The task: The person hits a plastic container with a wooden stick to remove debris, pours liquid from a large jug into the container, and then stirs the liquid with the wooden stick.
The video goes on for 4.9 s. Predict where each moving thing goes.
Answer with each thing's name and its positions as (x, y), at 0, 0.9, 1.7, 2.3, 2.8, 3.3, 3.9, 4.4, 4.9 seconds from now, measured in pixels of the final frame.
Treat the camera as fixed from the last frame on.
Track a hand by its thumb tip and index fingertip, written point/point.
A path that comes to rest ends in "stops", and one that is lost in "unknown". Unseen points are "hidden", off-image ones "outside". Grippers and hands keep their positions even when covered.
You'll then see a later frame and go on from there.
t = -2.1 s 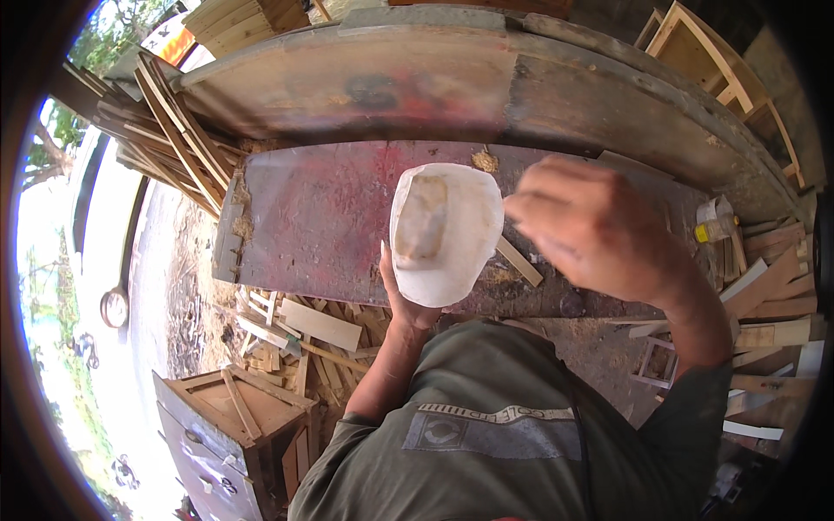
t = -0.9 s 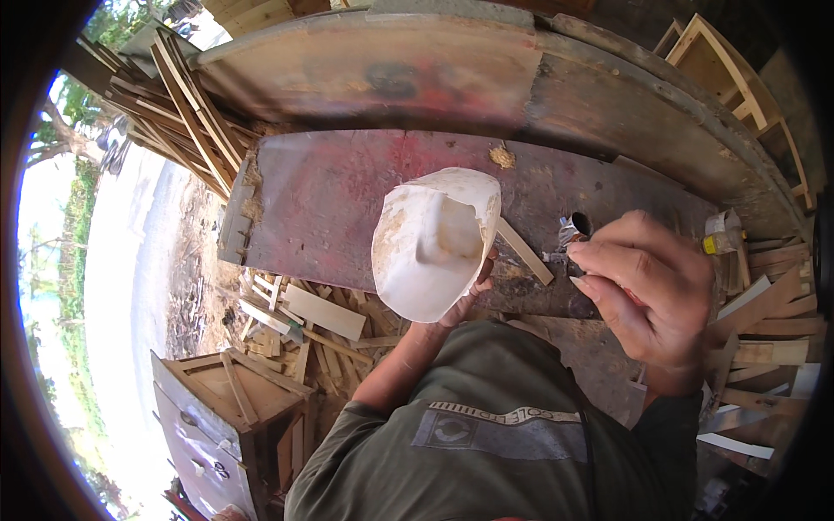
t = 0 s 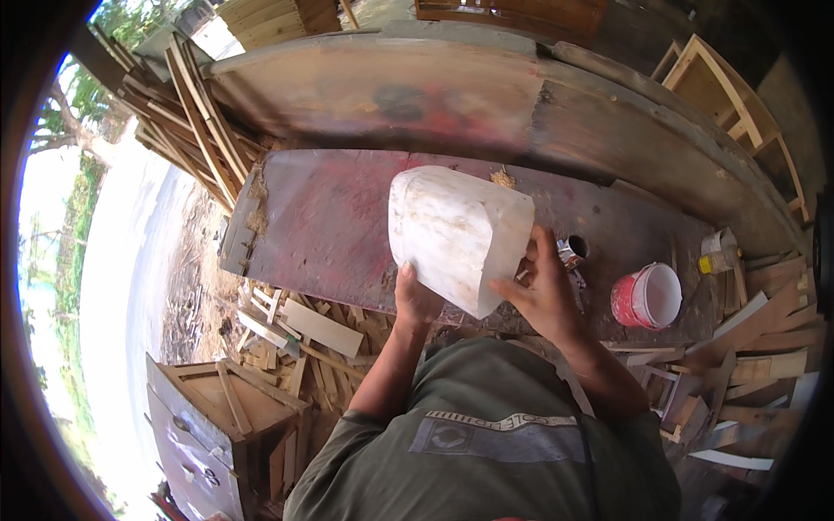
cut-open white plastic container: (459, 238) (458, 237) (470, 235) (465, 248) (452, 235) (379, 252) (372, 218) (407, 222) (328, 217)
flat wooden stick: (521, 269) (521, 269) (521, 269) (521, 269) (521, 269) (499, 252) (479, 226) (413, 168) (710, 187)
left hand: (407, 266)/(428, 226) (411, 263)/(424, 229) (412, 241)/(433, 222) (418, 270)/(408, 246) (403, 244)/(402, 223) (372, 257)/(363, 237) (323, 244)/(347, 211) (360, 250)/(390, 215) (323, 229)/(339, 199)
right hand: (494, 276)/(517, 233) (524, 221)/(520, 222) (516, 252)/(523, 242) (511, 256)/(514, 233) (499, 266)/(509, 257) (540, 308)/(545, 298) (515, 273)/(516, 263) (479, 282)/(472, 280) (615, 205)/(620, 182)

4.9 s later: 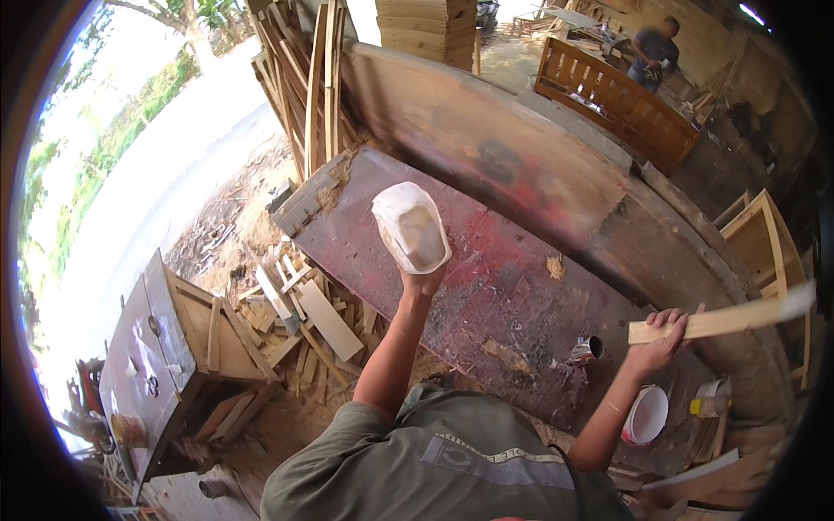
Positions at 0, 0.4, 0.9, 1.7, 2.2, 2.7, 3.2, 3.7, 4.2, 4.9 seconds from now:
cut-open white plastic container: (410, 228) (403, 211) (413, 204) (415, 220) (402, 227) (377, 253) (392, 292) (425, 246) (394, 276) hidden
flat wooden stick: (723, 320) (708, 302) (492, 273) (530, 238) (564, 221) (524, 286) (514, 326) (515, 328) (515, 328) hidden
left hand: (402, 235)/(426, 217) (396, 219)/(421, 201) (390, 219)/(420, 198) (398, 223)/(402, 218) (386, 227)/(375, 224) (349, 259)/(361, 249) (363, 277)/(392, 260) (419, 270)/(407, 229) (403, 268)/(393, 237) outside
right hand: (644, 315)/(654, 298) (646, 308)/(652, 290) (558, 325)/(558, 309) (586, 309)/(598, 300) (573, 293)/(579, 289) (527, 361)/(538, 354) (516, 350)/(533, 335) (535, 418)/(548, 410) (522, 482)/(531, 480) outside

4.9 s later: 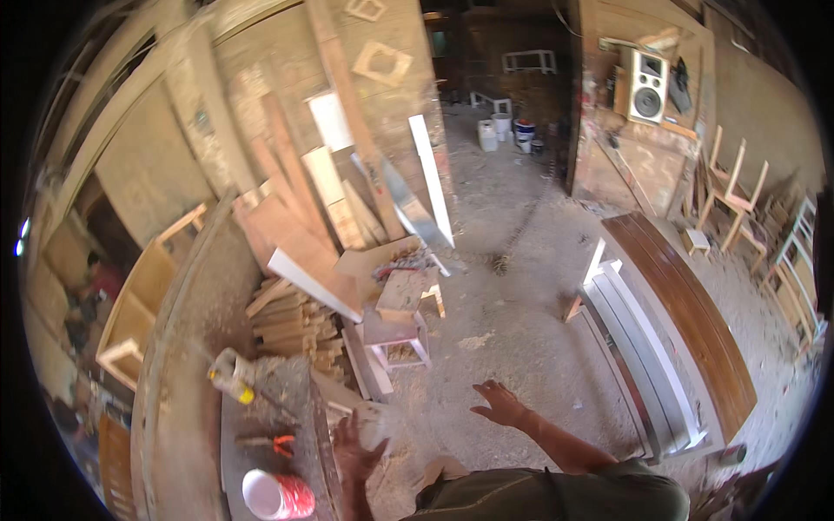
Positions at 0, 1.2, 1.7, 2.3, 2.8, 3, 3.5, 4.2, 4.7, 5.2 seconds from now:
cut-open white plastic container: hidden (541, 188) (557, 166) (560, 145) (524, 118) (517, 113) (500, 102) (494, 125) (496, 136) (495, 144)
left hand: (386, 442)/(351, 413) (505, 223)/(504, 229) (493, 238)/(487, 247) (506, 83)/(514, 85) (509, 73)/(507, 72) (486, 84)/(492, 83) (489, 99)/(489, 104) (497, 125)/(490, 126) (499, 136)/(492, 137) (499, 144)/(491, 145)
right hand: (475, 412)/(476, 388) (551, 196)/(554, 198) (563, 171)/(567, 169) (565, 148)/(568, 146) (529, 119)/(530, 117) (523, 113)/(524, 111) (507, 101)/(507, 100) (492, 129)/(493, 128) stops

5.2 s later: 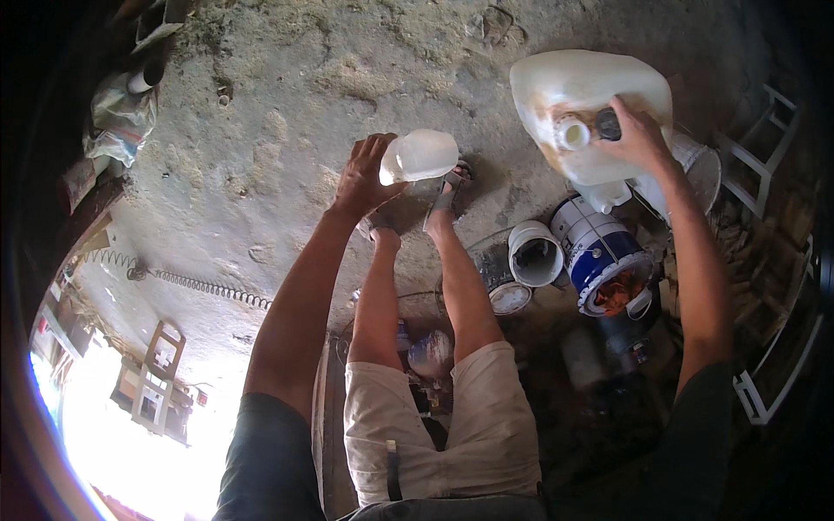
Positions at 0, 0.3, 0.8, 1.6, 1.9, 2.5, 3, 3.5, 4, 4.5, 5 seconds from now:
cut-open white plastic container: (420, 156) (422, 160) (407, 159) (396, 164) (409, 164) (388, 166) (315, 211) (160, 354) hidden (103, 466) (154, 462)
large white plastic jug: (589, 115) (558, 124) (505, 120) (487, 118) (523, 121) (597, 106) (601, 102) (601, 102) (601, 102) hidden hidden
black jug cap: (607, 124) (544, 149) (456, 172) (435, 174) (488, 161) (633, 113) (605, 129) (612, 148) (630, 204) hidden hidden
left hand: (404, 184)/(396, 136) (406, 184)/(402, 140) (393, 181)/(391, 140) (380, 186)/(375, 147) (397, 189)/(383, 148) (378, 199)/(343, 156) (335, 237)/(281, 220) (203, 374)/(142, 383) unknown
right hand: (602, 141)/(612, 97) (540, 169)/(539, 121) (460, 188)/(465, 148) (442, 187)/(446, 150) (483, 180)/(497, 141) (618, 124)/(626, 93) (591, 133)/(620, 114) (575, 162)/(638, 131) (409, 204)/(449, 154) (165, 114)/(187, 83) (89, 277)/(91, 259)

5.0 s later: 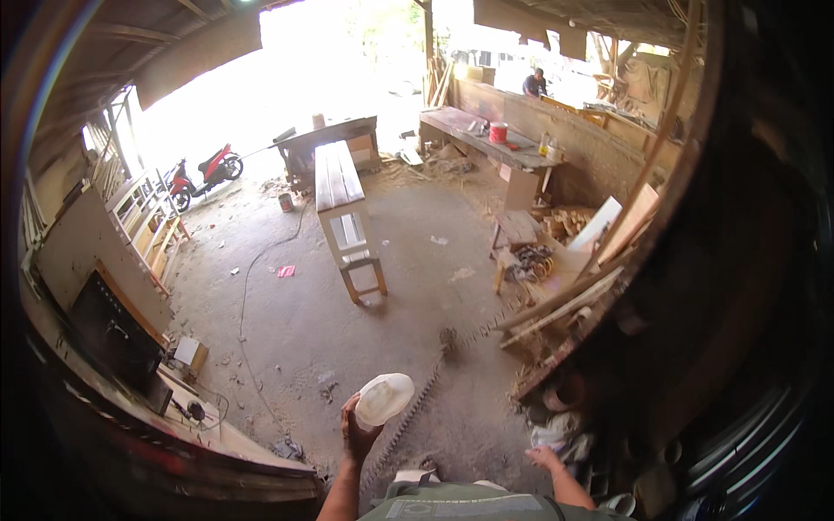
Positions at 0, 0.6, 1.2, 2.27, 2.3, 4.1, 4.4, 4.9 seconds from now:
cut-open white plastic container: (383, 400) (395, 287) (420, 207) (427, 142) (424, 142) (437, 111) (444, 115) (444, 115)
flat wooden stick: hidden hidden hidden (467, 99) (467, 99) (464, 83) (452, 85) (444, 83)
left hand: (385, 421)/(361, 398) (400, 305)/(383, 284) (419, 216)/(409, 202) (425, 145)/(419, 141) (423, 145)/(417, 141) (435, 113)/(433, 109) (440, 118)/(442, 113) (439, 118)/(444, 113)
right hand: (528, 451)/(532, 453) (515, 393)/(519, 400) (480, 260)/(485, 263) (482, 178)/(483, 180) (477, 171)/(477, 173) (480, 112)/(480, 111) (468, 109)/(467, 108) (453, 117)/(450, 118)

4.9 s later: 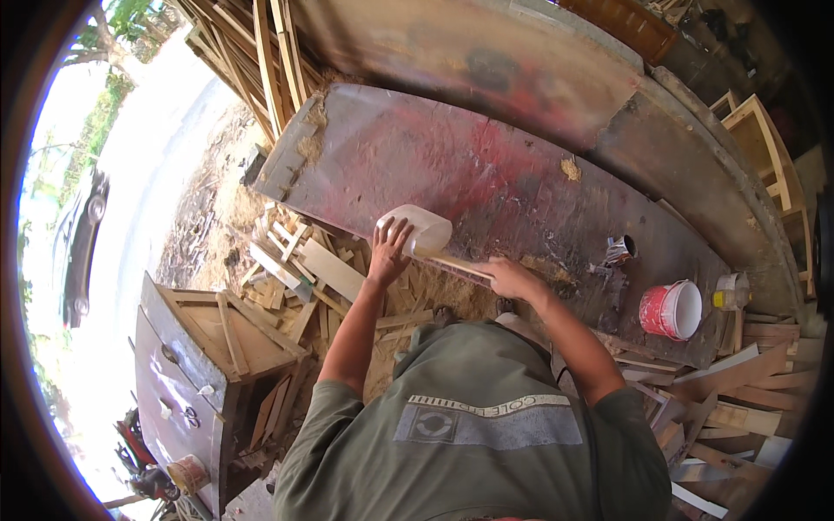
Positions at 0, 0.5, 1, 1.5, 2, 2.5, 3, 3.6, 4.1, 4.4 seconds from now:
cut-open white plastic container: (417, 231) (418, 236) (415, 235) (419, 234) (427, 235) (431, 218) (429, 215) (407, 237) (402, 243) (403, 243)
flat wooden stick: (469, 268) (467, 274) (476, 272) (483, 272) (499, 253) (524, 227) (532, 208) (571, 196) (608, 206) (644, 181)
left hand: (407, 257)/(413, 225) (408, 262)/(414, 229) (406, 261)/(411, 229) (412, 259)/(418, 228) (415, 253)/(420, 218) (423, 230)/(421, 193) (415, 219)/(409, 192) (383, 208)/(392, 215) stops
right hand: (498, 278)/(474, 267) (490, 279)/(476, 266) (495, 280)/(485, 267) (504, 289)/(489, 275) (503, 274)/(485, 261) (512, 252)/(494, 242) (512, 255)/(491, 244) (502, 263)/(482, 250) (506, 261)/(488, 254) (518, 246)/(504, 235)

